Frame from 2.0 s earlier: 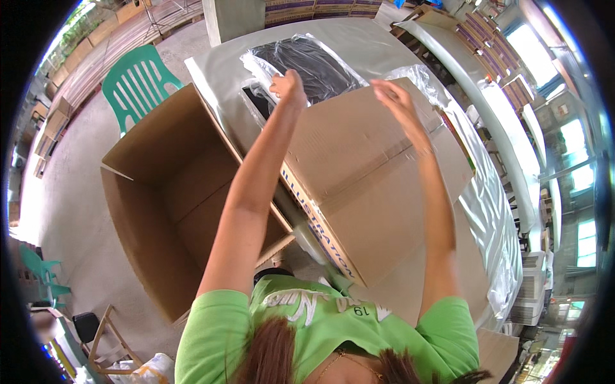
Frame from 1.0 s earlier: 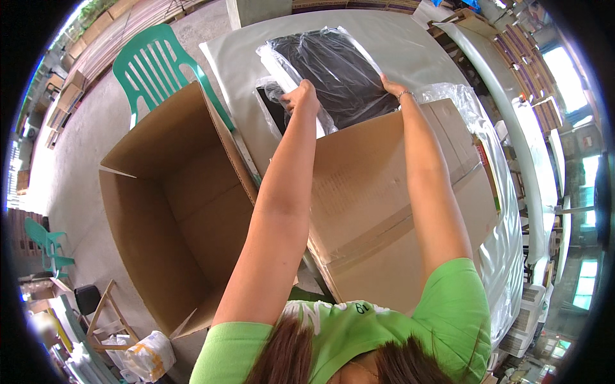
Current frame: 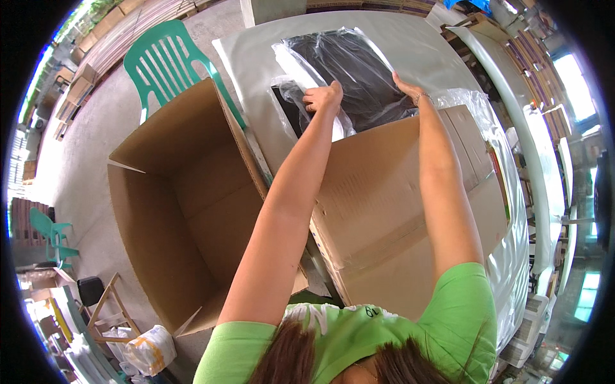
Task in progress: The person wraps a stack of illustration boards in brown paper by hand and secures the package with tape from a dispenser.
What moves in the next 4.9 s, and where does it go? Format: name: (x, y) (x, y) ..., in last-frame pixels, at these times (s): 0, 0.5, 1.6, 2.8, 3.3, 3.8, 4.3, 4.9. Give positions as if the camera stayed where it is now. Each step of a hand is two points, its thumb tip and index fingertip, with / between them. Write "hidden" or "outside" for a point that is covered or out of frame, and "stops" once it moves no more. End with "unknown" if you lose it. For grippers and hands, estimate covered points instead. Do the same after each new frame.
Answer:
plastic-wrapped stack of black boards: (350, 82) (349, 82) (351, 84) (352, 79) (356, 74) (353, 70) (372, 72) (403, 97)
left hand: (335, 83)/(306, 96) (332, 86)/(308, 95) (330, 84)/(308, 95) (318, 68)/(302, 101) (324, 62)/(318, 88) (315, 61)/(312, 76) (333, 65)/(328, 78) (360, 66)/(352, 83)
right hand: (390, 72)/(403, 71) (392, 72)/(406, 72) (396, 72)/(408, 82) (390, 67)/(400, 71) (397, 65)/(400, 67) (391, 59)/(397, 65) (408, 61)/(416, 66) (444, 92)/(448, 101)

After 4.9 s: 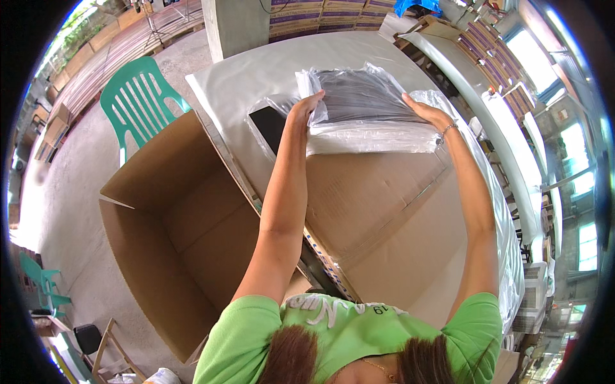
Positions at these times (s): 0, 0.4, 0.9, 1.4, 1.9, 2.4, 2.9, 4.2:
plastic-wrapped stack of black boards: (365, 108) (364, 109) (392, 158) (412, 238) (417, 268) (428, 300) (454, 334) (456, 335)
left hand: (324, 86)/(318, 103) (321, 83)/(318, 88) (373, 118)/(369, 113) (428, 148)/(408, 125) (438, 210)/(419, 182) (452, 265)/(441, 221) (470, 321)/(468, 291) (450, 340)/(450, 318)
right hand: (401, 95)/(406, 102) (411, 103)/(412, 109) (421, 203)/(428, 191) (442, 295)/(416, 293) (459, 292)/(444, 277) (457, 318)/(442, 298) (461, 350)/(455, 336) (442, 360)/(446, 356)

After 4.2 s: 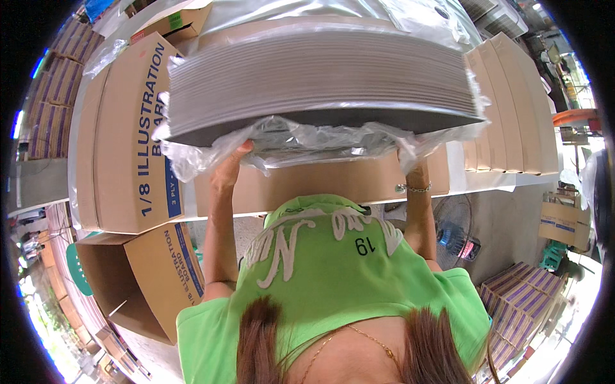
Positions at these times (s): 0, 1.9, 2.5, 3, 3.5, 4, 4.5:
left hand: (234, 141)/(237, 116) (275, 122)/(191, 49) (262, 109)/(193, 43) (257, 110)/(189, 46) (237, 119)/(179, 59) (121, 116)/(158, 55) (122, 82)/(170, 31)
right hand: (391, 135)/(397, 125) (469, 96)/(443, 62) (479, 102)/(442, 56) (469, 106)/(444, 65) (400, 124)/(411, 102) (402, 126)/(418, 103) unknown

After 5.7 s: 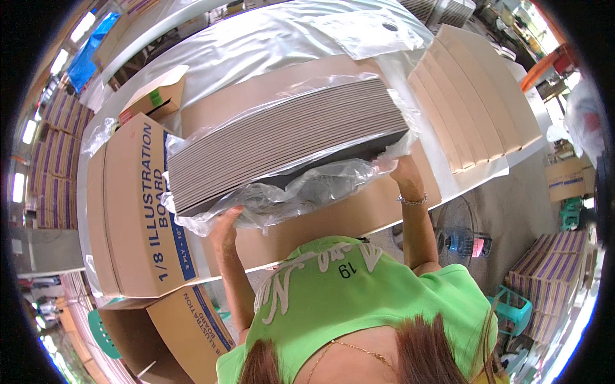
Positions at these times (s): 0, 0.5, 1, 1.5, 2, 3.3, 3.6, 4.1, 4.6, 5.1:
plastic-wrapped stack of black boards: (288, 154) (285, 147) (287, 148) (286, 150) (287, 154) (302, 161) (304, 161) (310, 154) (306, 160) (308, 167)
left hand: (238, 208)/(230, 196) (232, 201)/(216, 182) (233, 203)/(218, 183) (220, 202)/(209, 183) (237, 196)/(228, 184) (258, 150)/(252, 158) (259, 147)/(256, 162) (264, 133)/(270, 138) (258, 137)/(264, 141) (260, 135)/(269, 136)
right hand: (361, 166)/(377, 121) (498, 137)/(464, 66) (479, 121)/(443, 70) (385, 154)/(385, 127) (339, 180)/(346, 156) (328, 134)/(332, 139) (325, 130)/(332, 136) (334, 116)/(344, 127) (320, 124)/(331, 126) (328, 148)/(335, 136)

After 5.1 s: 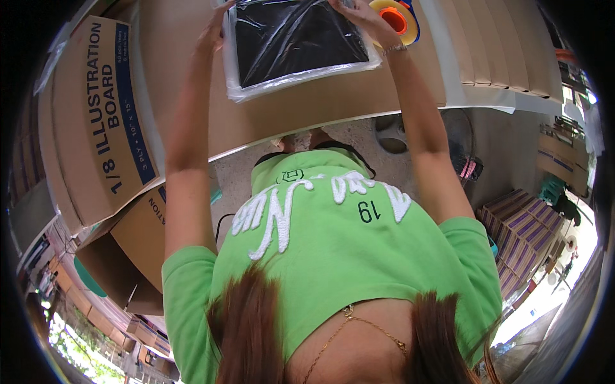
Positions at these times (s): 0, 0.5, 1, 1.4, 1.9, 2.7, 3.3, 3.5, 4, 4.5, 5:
plastic-wrapped stack of black boards: (293, 34) (294, 41) (294, 41) (294, 41) (294, 41) (294, 41) (294, 41) (294, 41) (297, 21) (292, 16) (290, 20)
brown wrapping paper sheet: (283, 58) (283, 58) (284, 63) (286, 62) (290, 54) (295, 49) (293, 51) (290, 39) stops
left hand: outside/(246, 2) (235, 140)/(233, 118) (241, 143)/(240, 123) (240, 145)/(237, 124) (236, 137)/(234, 120) (238, 139)/(231, 125) (238, 136)/(232, 125) (239, 133)/(232, 122) (242, 91)/(235, 71) (255, 97)/(249, 87) (246, 102)/(247, 90)
right hand: (323, 12)/(333, 5) (414, 110)/(421, 87) (418, 108)/(423, 88) (417, 108)/(422, 91) (424, 100)/(425, 89) (436, 84)/(439, 89) (435, 89)/(442, 86) (409, 83)/(415, 70) (364, 63)/(366, 52) (360, 63)/(363, 51) (360, 67)/(364, 56)

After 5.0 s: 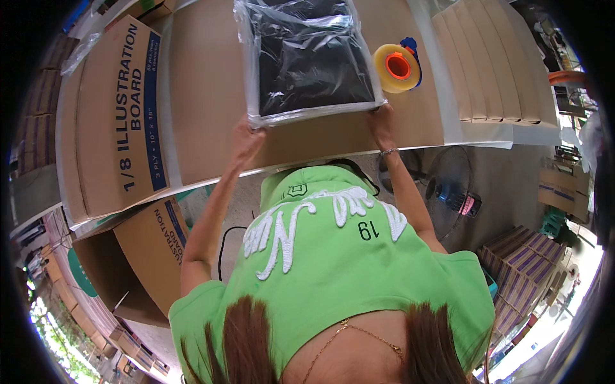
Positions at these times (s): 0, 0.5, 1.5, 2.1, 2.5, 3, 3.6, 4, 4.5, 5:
brown wrapping paper sheet: (303, 72) (303, 72) (315, 77) (313, 69) (313, 65) (308, 67) (317, 74) (308, 65) (297, 73) (287, 79)
tape dispenser with yellowish roll: (397, 66) (397, 66) (458, 59) (450, 81) (433, 91) (439, 90) stops
left hand: (262, 129)/(264, 119) (260, 132)/(261, 120) (429, 146)/(430, 136) (398, 115)/(394, 109) (394, 124)/(395, 113) (399, 130)/(386, 123) (295, 43)/(286, 22) (367, 105)/(384, 86) (284, 12)/outside (276, 29)/(256, 12)
right hand: (367, 106)/(371, 96) (374, 110)/(371, 100) (462, 67)/(469, 57) (454, 86)/(466, 76) (438, 83)/(455, 76) (418, 30)/(427, 26) (407, 26)/(417, 22) (383, 15)/(399, 9) (364, 15)/(375, 13) (320, 42)/(320, 35)

